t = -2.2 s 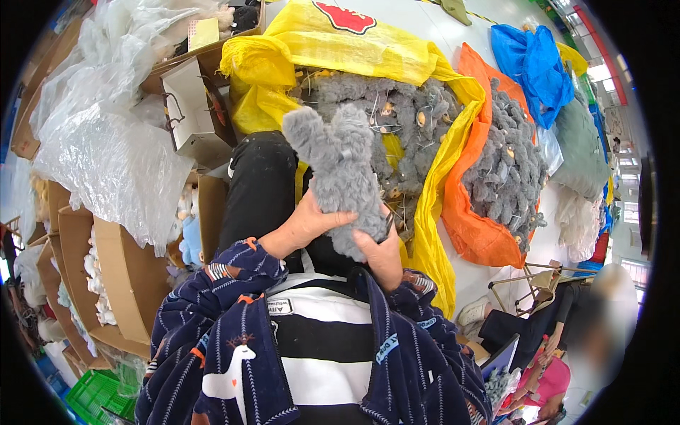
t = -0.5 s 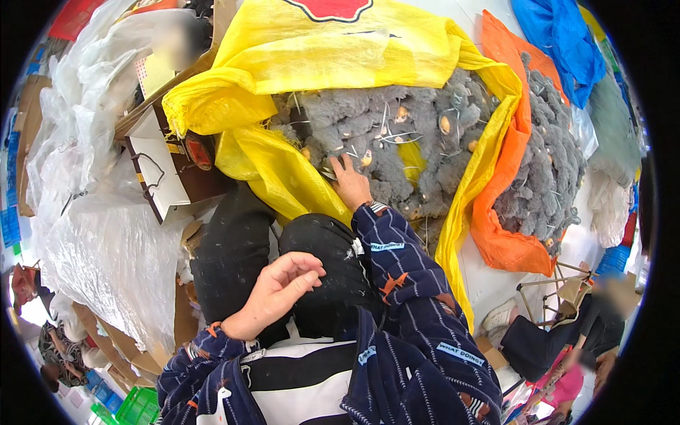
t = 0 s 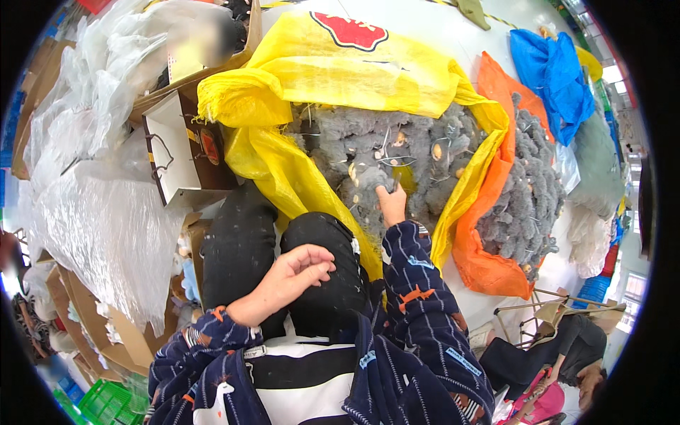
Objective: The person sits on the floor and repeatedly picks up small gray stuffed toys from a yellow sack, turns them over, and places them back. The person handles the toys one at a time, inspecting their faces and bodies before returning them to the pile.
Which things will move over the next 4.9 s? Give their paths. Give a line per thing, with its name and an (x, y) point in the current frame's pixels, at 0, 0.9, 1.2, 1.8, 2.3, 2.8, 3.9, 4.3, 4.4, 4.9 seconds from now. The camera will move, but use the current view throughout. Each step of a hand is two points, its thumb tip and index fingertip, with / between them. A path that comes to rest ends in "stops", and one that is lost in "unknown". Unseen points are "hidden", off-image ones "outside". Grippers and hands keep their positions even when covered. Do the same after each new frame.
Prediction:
gray plush bunny doll: (370, 194) (324, 291) (329, 289) (330, 266) (330, 252) (321, 244) (321, 242) (322, 242) (323, 241) (319, 246)
small thread snips: (394, 185) (373, 279) (379, 288) (382, 292) (384, 295) (381, 300) (373, 304) (371, 304) stops
left hand: (325, 267)/(332, 259) (320, 298)/(329, 281) (321, 293)/(330, 274) (326, 304)/(329, 279) (330, 284)/(329, 262) (325, 281)/(328, 255) (323, 270)/(328, 255) stops
right hand: (378, 186)/(382, 184) (343, 278)/(343, 267) (355, 276)/(359, 264) (342, 311)/(351, 298) (367, 291)/(358, 279) (363, 302)/(359, 288) (371, 314)/(375, 297) (358, 312)/(362, 302) (357, 311)/(361, 301) (363, 310)/(370, 298)

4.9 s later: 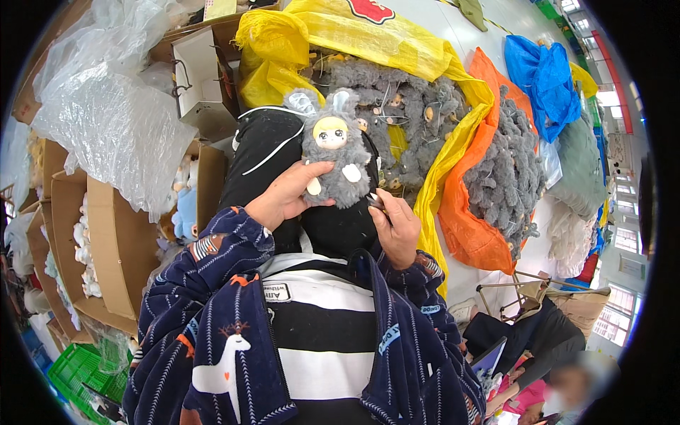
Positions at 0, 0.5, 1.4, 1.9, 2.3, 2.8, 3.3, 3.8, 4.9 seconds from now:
gray plush bunny doll: (333, 145) (333, 146) (335, 149) (336, 146) (336, 145) (337, 134) (332, 146) (334, 162) hidden
small thread snips: (376, 202) (364, 200) (350, 212) (343, 219) (361, 208) (381, 196) (397, 201) (390, 202) hidden
left hand: (332, 164)/(335, 161) (328, 163)/(334, 163) (331, 163)/(341, 166) (336, 162)/(348, 162) (339, 169)/(346, 160) (338, 174)/(336, 149) (331, 166)/(338, 142) (311, 147)/(331, 149) (321, 168)/(325, 167)
right hand: (371, 210)/(379, 192) (362, 208)/(369, 190) (367, 256)/(367, 254) (334, 216)/(339, 196) (352, 235)/(356, 216) (367, 195)/(367, 190) (372, 208)/(378, 189) (361, 208)/(374, 183) (362, 213)/(366, 210)

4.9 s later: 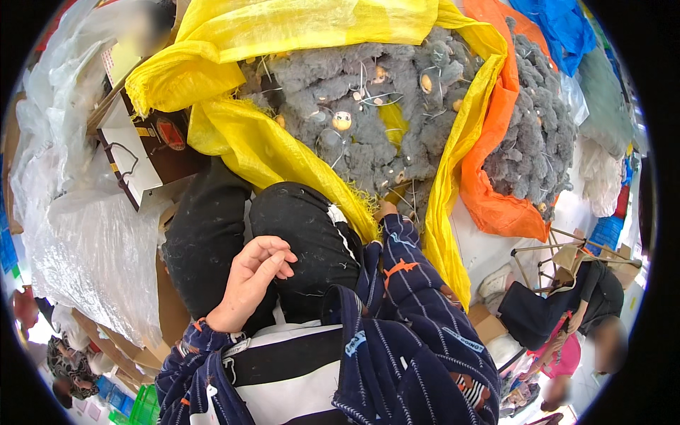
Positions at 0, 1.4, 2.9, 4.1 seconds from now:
gray plush bunny doll: hidden (296, 279) (299, 229) (320, 247)
small thread snips: hidden (353, 266) (368, 253) (391, 259)
left hand: (281, 255)/(288, 247) (267, 264)/(273, 245) (313, 283)/(308, 252) (320, 284)/(316, 246)
right hand: (373, 210)/(377, 205) (318, 263)/(317, 245) (344, 259)/(337, 247) (351, 269)/(356, 244)

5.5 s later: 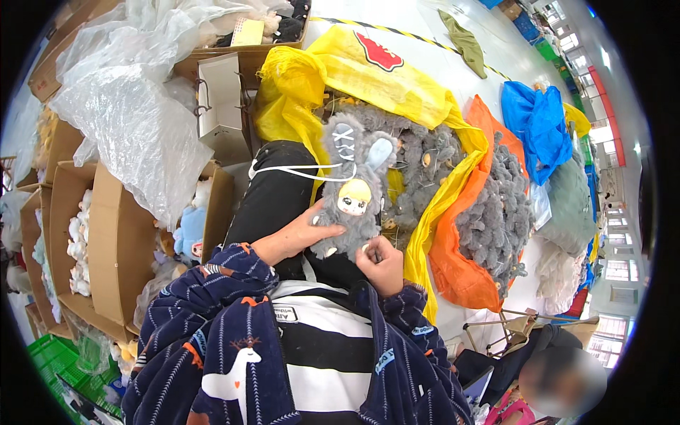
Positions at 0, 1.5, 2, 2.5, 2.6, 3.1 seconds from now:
gray plush bunny doll: (354, 189) (338, 222) stops
left hand: (343, 228)/(343, 201) (336, 202)/(343, 196) stops
right hand: (356, 253)/(365, 250) (355, 239)/(361, 225) (354, 238)/(358, 226) stops

